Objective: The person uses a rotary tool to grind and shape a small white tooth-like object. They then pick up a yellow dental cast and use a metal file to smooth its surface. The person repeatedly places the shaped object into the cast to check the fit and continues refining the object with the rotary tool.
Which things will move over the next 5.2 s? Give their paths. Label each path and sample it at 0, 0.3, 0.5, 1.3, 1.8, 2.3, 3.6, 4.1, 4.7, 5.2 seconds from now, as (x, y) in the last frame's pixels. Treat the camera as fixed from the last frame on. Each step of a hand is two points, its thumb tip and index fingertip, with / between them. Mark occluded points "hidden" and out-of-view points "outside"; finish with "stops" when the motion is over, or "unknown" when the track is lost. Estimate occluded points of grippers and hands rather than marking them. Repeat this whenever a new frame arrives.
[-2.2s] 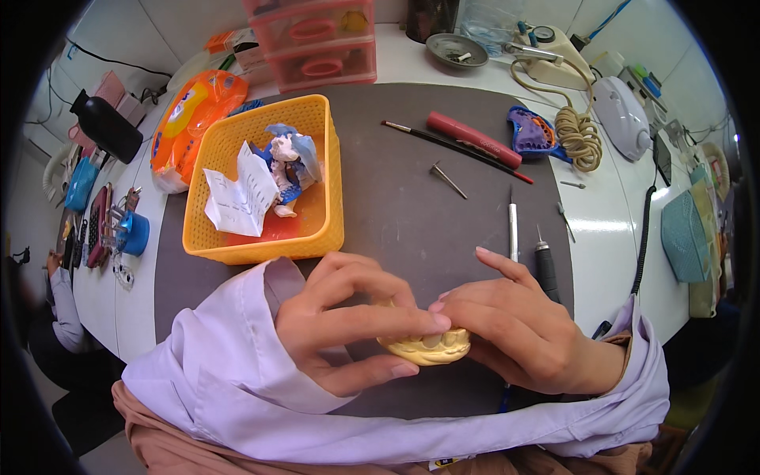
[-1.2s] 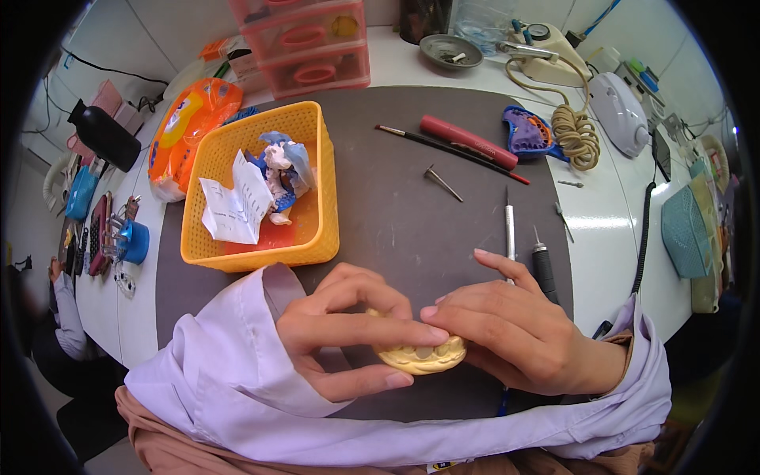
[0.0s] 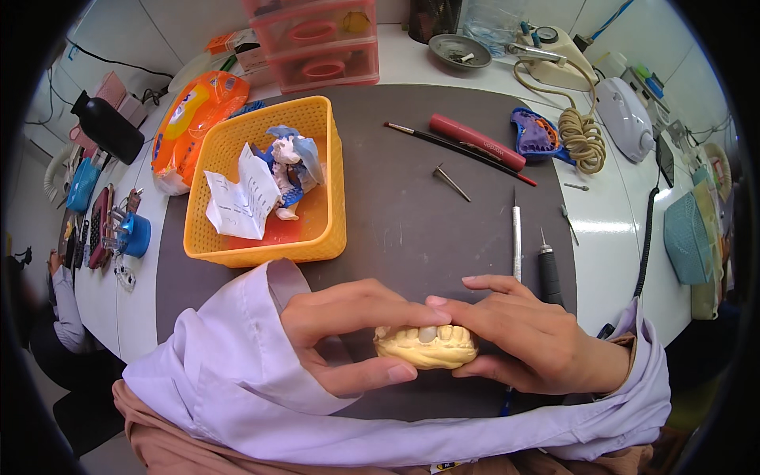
yellow dental cast with white tooth: (426, 347) (428, 343) (431, 343) (426, 365) (424, 379) (424, 375) (428, 380) stops
left hand: (408, 383)/(430, 317) (406, 379)/(427, 312) (406, 374)/(431, 309) (408, 395)/(433, 336) (406, 404)/(429, 350) (403, 399)/(430, 351) (393, 410)/(424, 374) (408, 409)/(425, 369) (416, 413)/(427, 362) (408, 416)/(422, 366)
right hand: (460, 374)/(439, 303) (463, 383)/(456, 297) (464, 384)/(463, 302) (453, 409)/(448, 356) (456, 424)/(486, 401) (454, 419)/(472, 399) (456, 419)/(479, 393) (454, 410)/(481, 383) stops

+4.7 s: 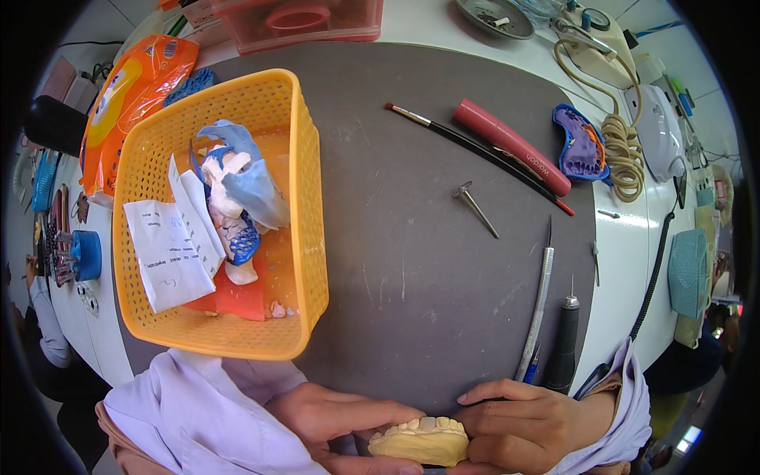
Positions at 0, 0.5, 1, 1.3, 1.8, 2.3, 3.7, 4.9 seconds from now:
left hand: outside/(425, 426) outside/(418, 425) (408, 472)/(419, 425) (409, 473)/(421, 425) (407, 472)/(418, 425) (407, 470)/(421, 427) (402, 474)/(413, 424) (406, 452)/(430, 419)
right hand: outside/(480, 452) outside/(480, 452) (446, 474)/(480, 451) (447, 474)/(480, 451) (447, 474)/(480, 451) (451, 468)/(480, 449) (448, 471)/(478, 451) (450, 444)/(469, 426)

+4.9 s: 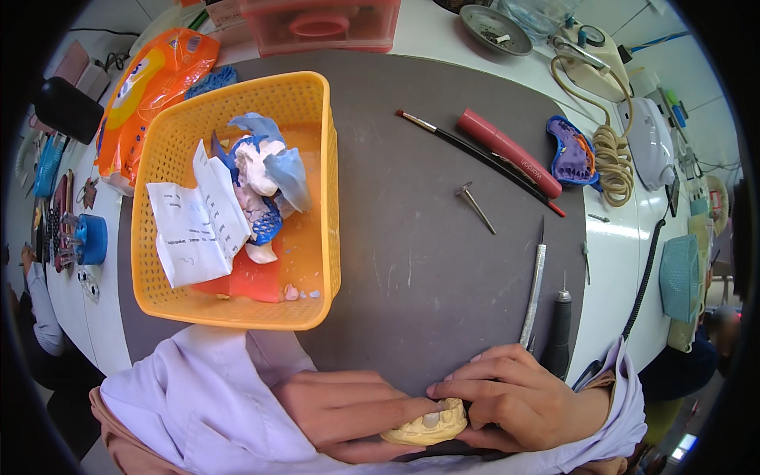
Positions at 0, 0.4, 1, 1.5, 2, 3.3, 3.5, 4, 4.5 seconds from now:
yellow dental cast with white tooth: (427, 424) (428, 424) (430, 412) (428, 406) (431, 405) (428, 404) (428, 404) (428, 405) (437, 406)
blue mechanical pencil: (531, 344) (531, 344) (531, 344) (531, 344) (531, 344) (531, 344) (531, 344) (538, 437) (579, 467)
small thin dental bur: (587, 264) (587, 264) (587, 264) (577, 274) (566, 284) (589, 268) stops
left hand: (409, 442)/(433, 407) (404, 441)/(429, 408) (401, 431)/(434, 402) (405, 426)/(431, 398) (414, 427)/(432, 398) stops
right hand: (451, 435)/(470, 415) (453, 435)/(460, 413) (494, 470)/(534, 419) (596, 248)/(602, 243) (573, 295)/(585, 292) (589, 305)/(601, 306) (561, 372)/(555, 367) (550, 426)/(543, 420) (595, 472)/(589, 433)

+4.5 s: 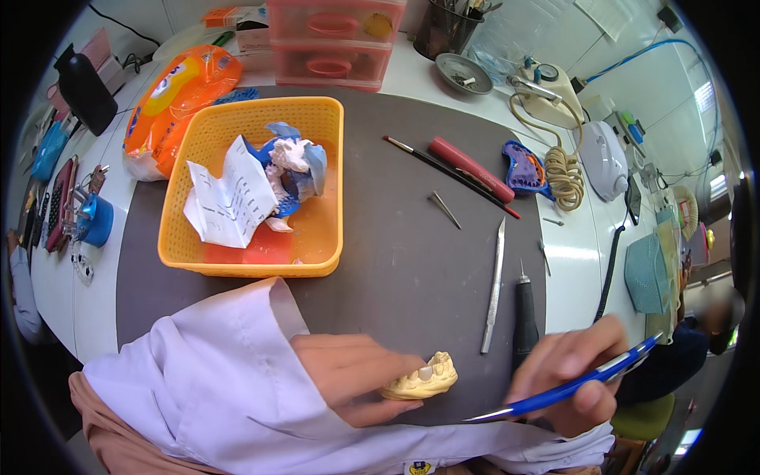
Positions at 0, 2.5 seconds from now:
blue mechanical pencil: (570, 387) (544, 388)
right hand: (588, 392)/(569, 363) (444, 407)/(474, 381)

